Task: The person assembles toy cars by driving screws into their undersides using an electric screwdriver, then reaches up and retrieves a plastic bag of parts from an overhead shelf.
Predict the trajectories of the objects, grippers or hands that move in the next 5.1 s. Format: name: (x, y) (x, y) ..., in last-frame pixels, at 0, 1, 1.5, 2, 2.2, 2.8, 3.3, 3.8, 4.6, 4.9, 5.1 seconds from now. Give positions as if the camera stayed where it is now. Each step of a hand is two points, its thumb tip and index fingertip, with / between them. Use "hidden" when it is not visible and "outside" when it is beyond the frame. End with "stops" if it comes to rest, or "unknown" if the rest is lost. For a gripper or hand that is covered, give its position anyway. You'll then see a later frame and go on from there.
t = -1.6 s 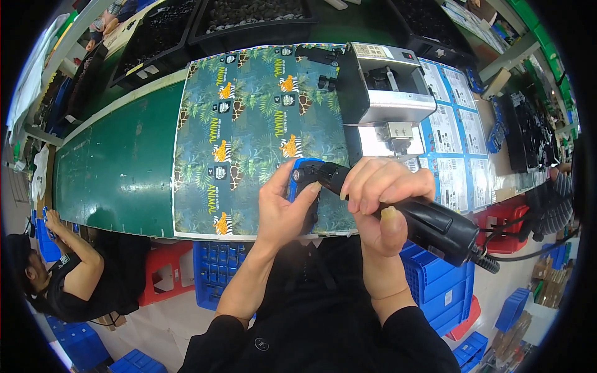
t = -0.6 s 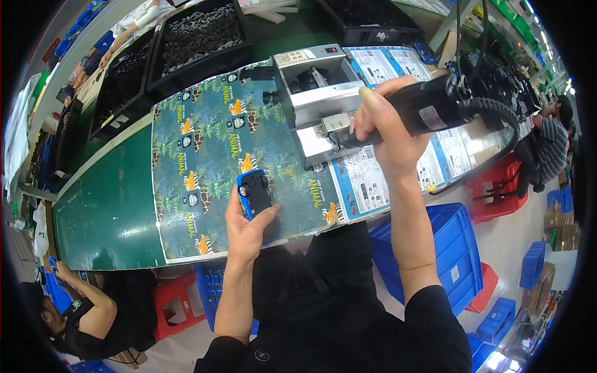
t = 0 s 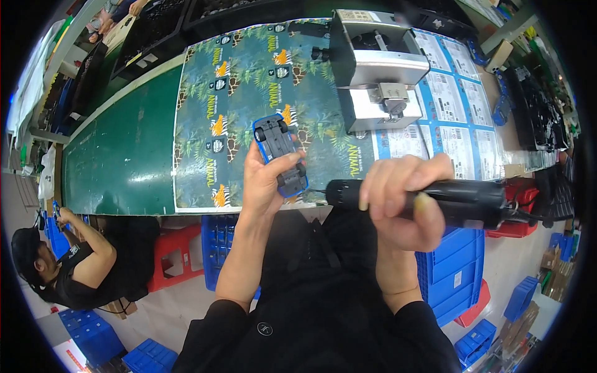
black electric screwdriver: (420, 199) (356, 201) (363, 197) (464, 152) (466, 158) (472, 165) (467, 160) (468, 182) (502, 133) (476, 107) (472, 100)
blue toy car: (281, 156) (266, 157) (271, 160) (233, 136) (208, 149) (114, 145) hidden hidden hidden hidden hidden
blue toy car: hidden hidden hidden hidden hidden hidden (519, 124) (492, 118) (286, 174) (296, 174) (299, 175)
left hand: (296, 157)/(283, 132) (296, 157)/(288, 134) (266, 135)/(289, 130) (268, 145)/(252, 109) (235, 167)/(226, 124) (200, 164)/(182, 127) (492, 83)/(490, 75) (497, 122)/(491, 112) (280, 146)/(288, 145) (305, 157)/(300, 145) (311, 159)/(302, 143)
right hand: (428, 203)/(422, 181) (331, 226)/(340, 198) (337, 217)/(349, 187) (451, 133)/(455, 127) (461, 138)/(464, 135) (461, 147)/(465, 142) (460, 160)/(467, 153) (464, 181)/(471, 165) (496, 110)/(491, 102) (453, 75)/(461, 79) (429, 71)/(438, 75)

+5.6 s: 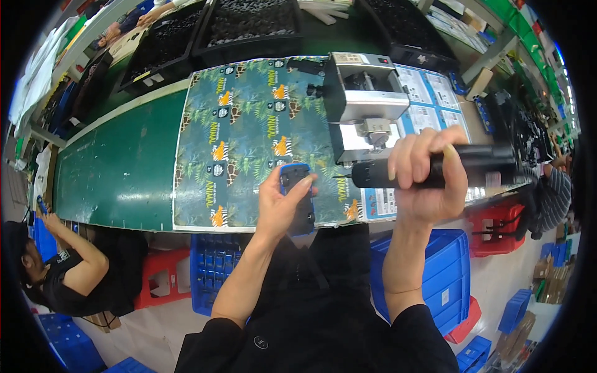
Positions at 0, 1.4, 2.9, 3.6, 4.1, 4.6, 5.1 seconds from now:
black electric screwdriver: (434, 168) (390, 196) (371, 201) (369, 214) (431, 195) (433, 184) (433, 187)
blue toy car: (298, 200) (304, 206) (297, 180) (299, 179) (286, 184) (294, 185) (299, 182)
left hand: (308, 181)/(304, 171) (317, 189)/(310, 174) (309, 176)/(300, 153) (305, 168)/(303, 153) (286, 168)/(300, 162) (293, 176)/(300, 157) (315, 192)/(290, 143)
right hand: (444, 151)/(436, 145) (364, 194)/(381, 183) (340, 203)/(356, 192) (333, 231)/(349, 212) (431, 181)/(426, 177) (421, 170)/(421, 167) (426, 172)/(426, 168)

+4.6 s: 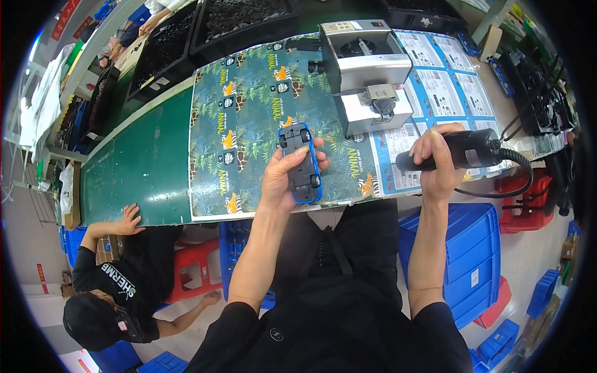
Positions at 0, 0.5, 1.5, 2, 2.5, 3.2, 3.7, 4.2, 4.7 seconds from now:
black electric screwdriver: (450, 152) (450, 155) (449, 159) (453, 157) (453, 163) (473, 138) (466, 127) (457, 140) (453, 158)
blue toy car: (300, 163) (307, 161) (277, 164) (279, 164) (240, 182) (267, 304) (277, 301) (250, 270) (233, 253)
blue crate of toy cars: (244, 261) (244, 261) (244, 261) (244, 261) (244, 261) (258, 252) (258, 255) (248, 258) (248, 258)
left hand: (300, 154)/(308, 134) (325, 169)/(296, 121) (260, 152)/(289, 141) (268, 157)/(291, 138) (225, 181)/(239, 147) (270, 299)/(266, 297) (282, 298)/(275, 296) (247, 265)/(250, 264) (225, 248)/(233, 243)
right hand: (435, 136)/(434, 133) (441, 139)/(440, 134) (443, 142)/(443, 138) (439, 144)/(439, 137) (460, 144)/(449, 141) (492, 109)/(489, 113) (482, 91)/(479, 97) (479, 116)/(472, 111) (479, 140)/(470, 131)

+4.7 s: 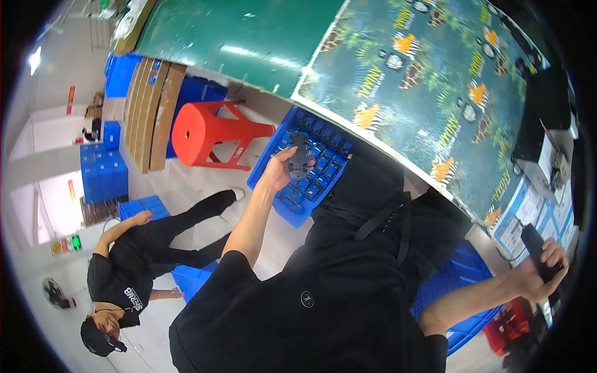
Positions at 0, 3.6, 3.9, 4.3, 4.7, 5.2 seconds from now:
black electric screwdriver: (541, 259) (553, 279) (552, 289) (553, 291) hidden hidden
blue toy car: (298, 156) hidden hidden hidden hidden outside
right hand: (559, 274)/(561, 259) (551, 273)/(555, 269) unknown

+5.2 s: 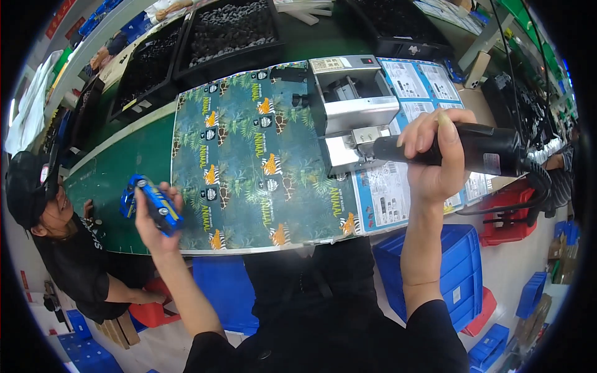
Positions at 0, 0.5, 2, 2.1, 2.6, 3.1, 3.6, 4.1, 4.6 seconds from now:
black electric screwdriver: (450, 147) (431, 123) (433, 138) (427, 123) (386, 197) (374, 206) (366, 216) (387, 212) (442, 173)
blue toy car: (157, 204) (270, 206) (291, 212) (295, 212) (292, 210) (293, 211) (299, 207) (305, 204) (239, 225)
left hand: (136, 191)/(155, 183) (269, 186)/(277, 180) (303, 196)/(298, 182) (307, 195)/(303, 182) (306, 194)/(304, 183) (311, 197)/(305, 182) (319, 200)/(308, 180) (332, 203)/(318, 176) (260, 205)/(250, 181)
right hand: (441, 122)/(441, 118) (381, 107)/(395, 112) (411, 111)/(417, 112) (392, 100)/(404, 103) (398, 180)/(394, 170) (377, 194)/(381, 181) (365, 231)/(377, 202) (433, 224)/(422, 204) (465, 160)/(454, 158)

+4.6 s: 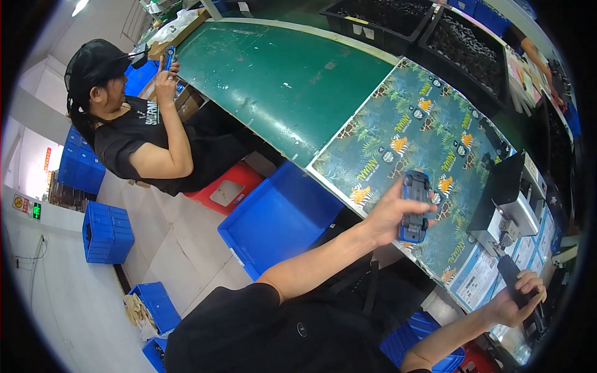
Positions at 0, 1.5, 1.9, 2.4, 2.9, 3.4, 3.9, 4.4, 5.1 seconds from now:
black electric screwdriver: (521, 294) (530, 277) (537, 268) (543, 269) (534, 259) (478, 289) (478, 284) (474, 283) (498, 302)
blue toy car: (414, 207) (418, 214) (406, 208) (409, 210) (408, 210) (416, 213) (418, 214) (422, 216) (447, 190)
left hand: (427, 206)/(424, 179) (429, 221)/(431, 196) (414, 214)/(418, 189) (417, 216)/(425, 186) (418, 214)/(424, 189) (428, 219)/(431, 197) (429, 221)/(433, 199) (433, 224)/(437, 207) (454, 211)/(452, 176)
right hand: (535, 296)/(532, 291) (544, 280)/(543, 275) (550, 254)/(546, 248) (557, 226)/(553, 234) (537, 244)/(529, 235) (495, 300)/(499, 278) (477, 285)/(482, 276) (450, 297)/(472, 280) (510, 302)/(510, 290)

